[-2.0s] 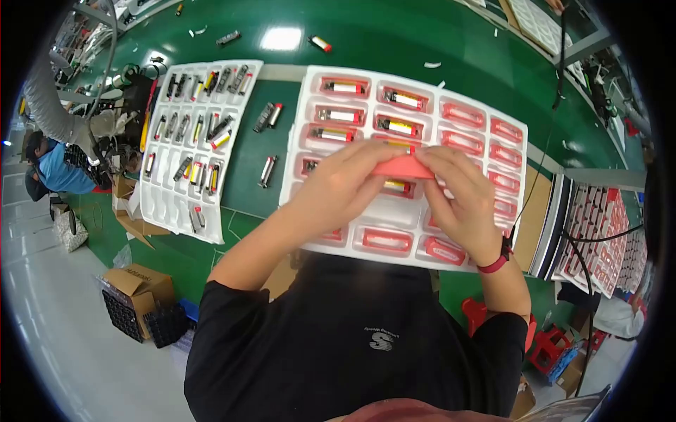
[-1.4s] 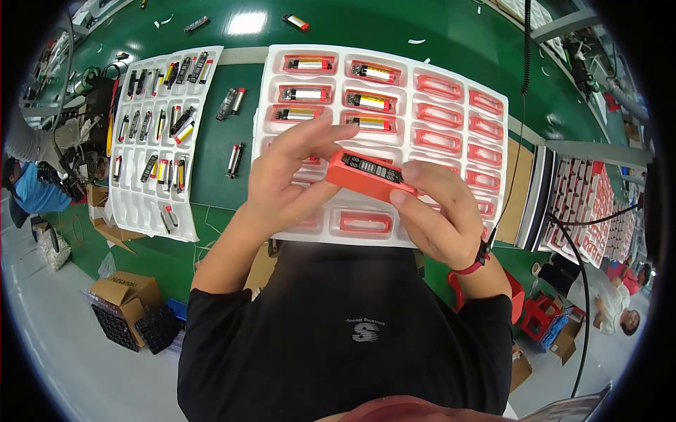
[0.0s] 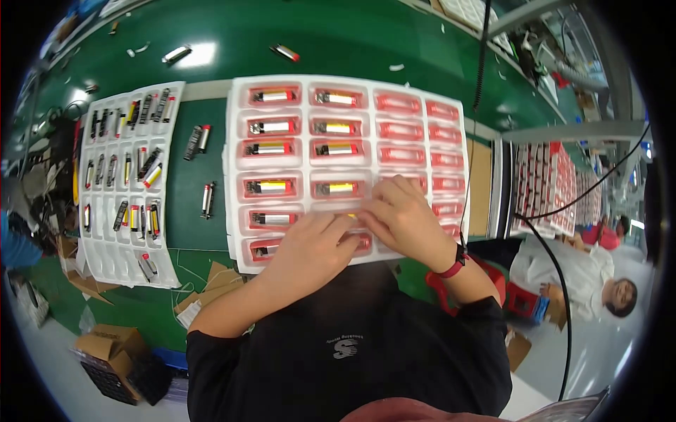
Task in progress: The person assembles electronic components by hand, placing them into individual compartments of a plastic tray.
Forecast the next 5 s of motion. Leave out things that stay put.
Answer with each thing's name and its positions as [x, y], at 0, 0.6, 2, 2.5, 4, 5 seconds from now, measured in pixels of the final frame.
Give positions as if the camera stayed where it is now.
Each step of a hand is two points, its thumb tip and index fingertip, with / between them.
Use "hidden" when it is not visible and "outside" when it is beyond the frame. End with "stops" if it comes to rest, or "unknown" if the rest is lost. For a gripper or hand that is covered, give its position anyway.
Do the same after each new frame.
red plastic shell: [359, 244] [342, 222] [361, 105] [355, 105] [344, 230] [341, 247]
battery module with red cap: [285, 52] [294, 52] [376, 107] [359, 106] [343, 231] [341, 247]
left hand: [350, 251]/[350, 243] [330, 241]/[336, 211] [349, 128]/[364, 94] [349, 129]/[366, 95] [264, 186]/[268, 163] [406, 85]/[397, 72]
right hand: [369, 215]/[368, 208] [302, 55]/[301, 51] [397, 132]/[389, 109] [389, 127]/[379, 112] [378, 232]/[371, 221] [433, 94]/[430, 79]

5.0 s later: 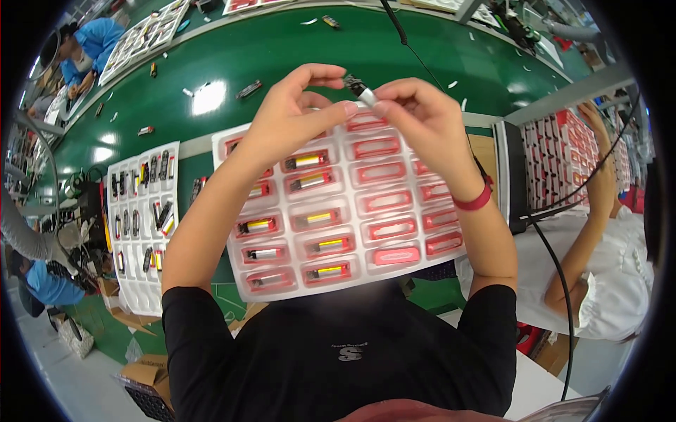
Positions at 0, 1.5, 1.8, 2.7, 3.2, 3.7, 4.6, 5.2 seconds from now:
red plastic shell: [365, 121] [350, 124] [348, 126] [362, 144] [345, 122] [341, 120] [369, 111] [360, 120]
red plastic shell: [375, 147] [375, 147] [375, 147] [375, 147] [375, 147] [375, 147] [375, 147] [316, 120]
battery module with red cap: [362, 92] [355, 120] [352, 124] [335, 117] [349, 118] [342, 119] [369, 113] [360, 121]
battery module with red cap: [249, 90] [249, 90] [249, 90] [249, 90] [249, 90] [249, 90] [249, 90] [347, 75]
left hand: [350, 107]/[344, 94] [316, 99]/[353, 109] [316, 100]/[353, 111] [358, 157]/[362, 143] [321, 127]/[345, 107] [334, 123]/[351, 108] [361, 124]/[362, 115] [318, 131]/[320, 97]
right hand: [383, 107]/[378, 91] [375, 118]/[375, 107] [375, 119]/[375, 110] [367, 106]/[366, 94] [377, 109]/[379, 98] [369, 118]/[369, 99] [381, 115]/[377, 110] [355, 80]/[352, 73]

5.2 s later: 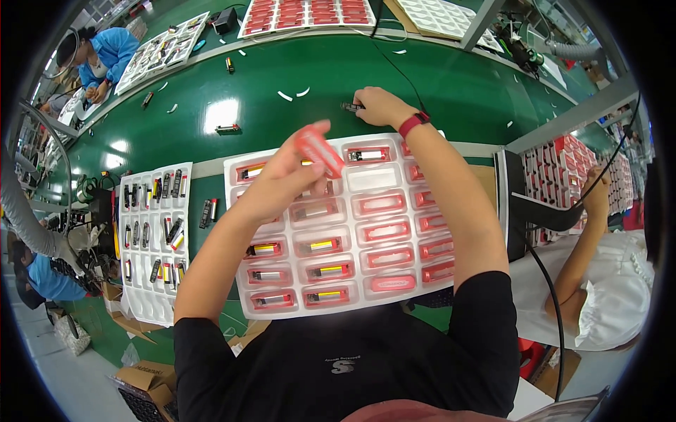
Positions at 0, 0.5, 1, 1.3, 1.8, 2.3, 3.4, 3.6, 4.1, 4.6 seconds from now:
red plastic shell: [320, 153] [321, 170] [336, 174] [336, 175] [338, 175] [340, 175] [378, 172] [363, 182] [365, 176] [365, 176]
red plastic shell: [380, 204] [380, 204] [380, 204] [380, 204] [380, 204] [380, 204] [380, 204] [380, 204] [318, 173] [293, 154]
battery module with red cap: [353, 107] [367, 157] [335, 176] [324, 180] [323, 181] [333, 184] [375, 176] [360, 182] [365, 176] [365, 176]
battery module with red cap: [227, 129] [227, 129] [227, 129] [227, 129] [227, 129] [227, 129] [227, 129] [227, 129] [305, 111] [322, 164]
left hand: [322, 164]/[326, 130] [311, 157]/[313, 152] [314, 155]/[343, 153] [316, 153]/[350, 158] [326, 160]/[352, 158] [330, 180]/[343, 161] [351, 188]/[365, 167] [370, 216]/[382, 207] [310, 185]/[315, 152] [308, 178]/[307, 149]
right hand: [361, 110]/[359, 103] [379, 161]/[386, 149] [373, 176]/[362, 166] [367, 177]/[359, 169] [373, 178]/[357, 172] [365, 181]/[357, 157] [398, 171]/[396, 160] [393, 169]/[392, 164] [309, 111]/[310, 106] [343, 164]/[339, 149]

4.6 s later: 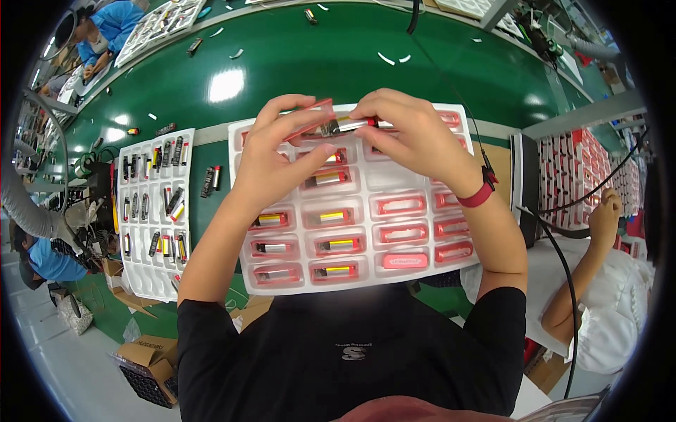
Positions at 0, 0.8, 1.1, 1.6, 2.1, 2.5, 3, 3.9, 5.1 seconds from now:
red plastic shell: [308, 118] [331, 140] [347, 152] [348, 152] [355, 152] [357, 149] [356, 164] [370, 163] hidden
battery module with red cap: [346, 126] [367, 152] [356, 151] [348, 153] [352, 157] [353, 154] [354, 150] hidden hidden
battery module with red cap: [166, 129] [166, 129] [166, 129] [166, 129] [166, 129] [166, 129] [166, 129] [166, 129] [415, 172]
left hand: [323, 145]/[323, 114] [329, 156]/[339, 129] [337, 167]/[346, 117] [349, 169]/[359, 132] [344, 158]/[359, 135] [335, 158]/[349, 135] [334, 168]/[353, 130] [352, 169]/[355, 129] [378, 179]/[395, 155]
right hand: [362, 132]/[358, 115] [379, 162]/[374, 147] [380, 158]/[372, 144] [379, 163]/[370, 153] [383, 150]/[379, 130] [381, 154]/[374, 135] [384, 166]/[378, 145] [404, 172]/[398, 155] [417, 183]/[414, 160]

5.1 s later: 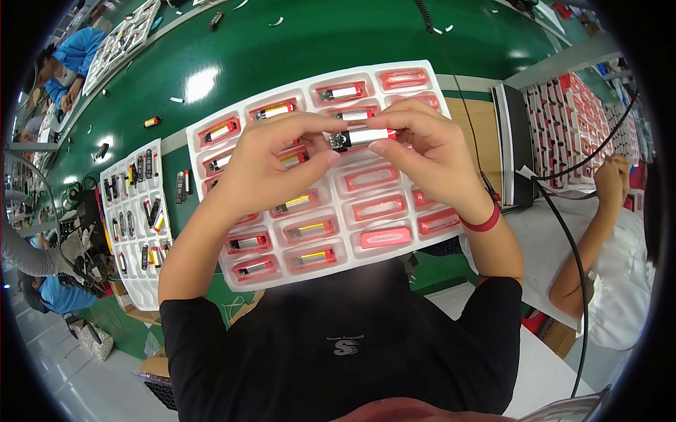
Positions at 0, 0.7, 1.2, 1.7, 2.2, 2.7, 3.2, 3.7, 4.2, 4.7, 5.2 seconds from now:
red plastic shell: [371, 178] [382, 174] [319, 127] [332, 127] [330, 121] [335, 138] [346, 171] [364, 177] [369, 172] [375, 167] [375, 167]
battery module with red cap: [362, 137] [421, 132] [377, 116] [325, 124] [325, 125] [341, 147] [353, 164] [362, 177] [368, 174] [374, 170] [374, 170]
battery module with red cap: [151, 122] [151, 122] [151, 122] [151, 122] [151, 122] [151, 122] [151, 122] [200, 92] [366, 172] [388, 197] [416, 184]
left hand: [330, 153]/[344, 123] [371, 181]/[380, 158] [316, 149]/[324, 116] [332, 150]/[340, 101] [327, 135]/[339, 102] [316, 153]/[331, 121] [325, 194]/[344, 161] [200, 98]/[202, 87] [347, 184]/[357, 155] [377, 207]/[384, 185] [395, 202]/[403, 162]
right hand: [377, 149]/[369, 125] [432, 130]/[423, 118] [407, 116]/[398, 100] [369, 121]/[366, 106] [362, 122]/[362, 102] [371, 141]/[352, 121] [381, 177]/[366, 153] [384, 168]/[382, 157] [375, 200]/[377, 157] [393, 210]/[397, 181] [420, 196]/[424, 172]

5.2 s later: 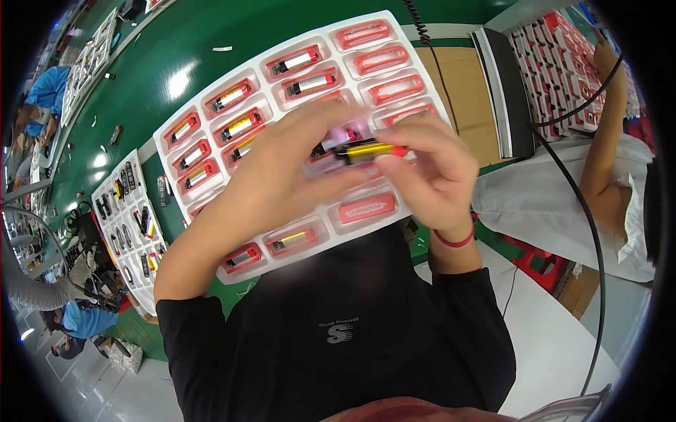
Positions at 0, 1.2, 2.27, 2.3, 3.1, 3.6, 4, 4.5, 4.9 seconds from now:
red plastic shell: hidden [296, 161] [310, 168] [312, 169] [314, 163] [313, 161] [319, 161] [342, 167] [346, 181]
battery module with red cap: [370, 151] [294, 151] [294, 168] [292, 169] [280, 168] [289, 172] [303, 176] [323, 182] [339, 187]
battery module with red cap: [115, 135] [115, 135] [115, 135] [115, 135] [115, 135] [115, 135] [115, 135] [115, 135] [159, 87]
left hand: [358, 174]/[359, 127] [314, 169]/[317, 133] [310, 188]/[323, 144] [311, 187]/[325, 144] [306, 176]/[327, 144] [304, 168]/[325, 145] [299, 172]/[311, 145] [273, 153]/[280, 115] [161, 89]/[157, 82]
right hand: [387, 163]/[384, 134] [357, 152]/[350, 127] [355, 169]/[351, 147] [353, 170]/[349, 148] [339, 166]/[340, 140] [333, 169]/[337, 147] [351, 163]/[339, 138] [376, 171]/[372, 147] [376, 180]/[367, 166]

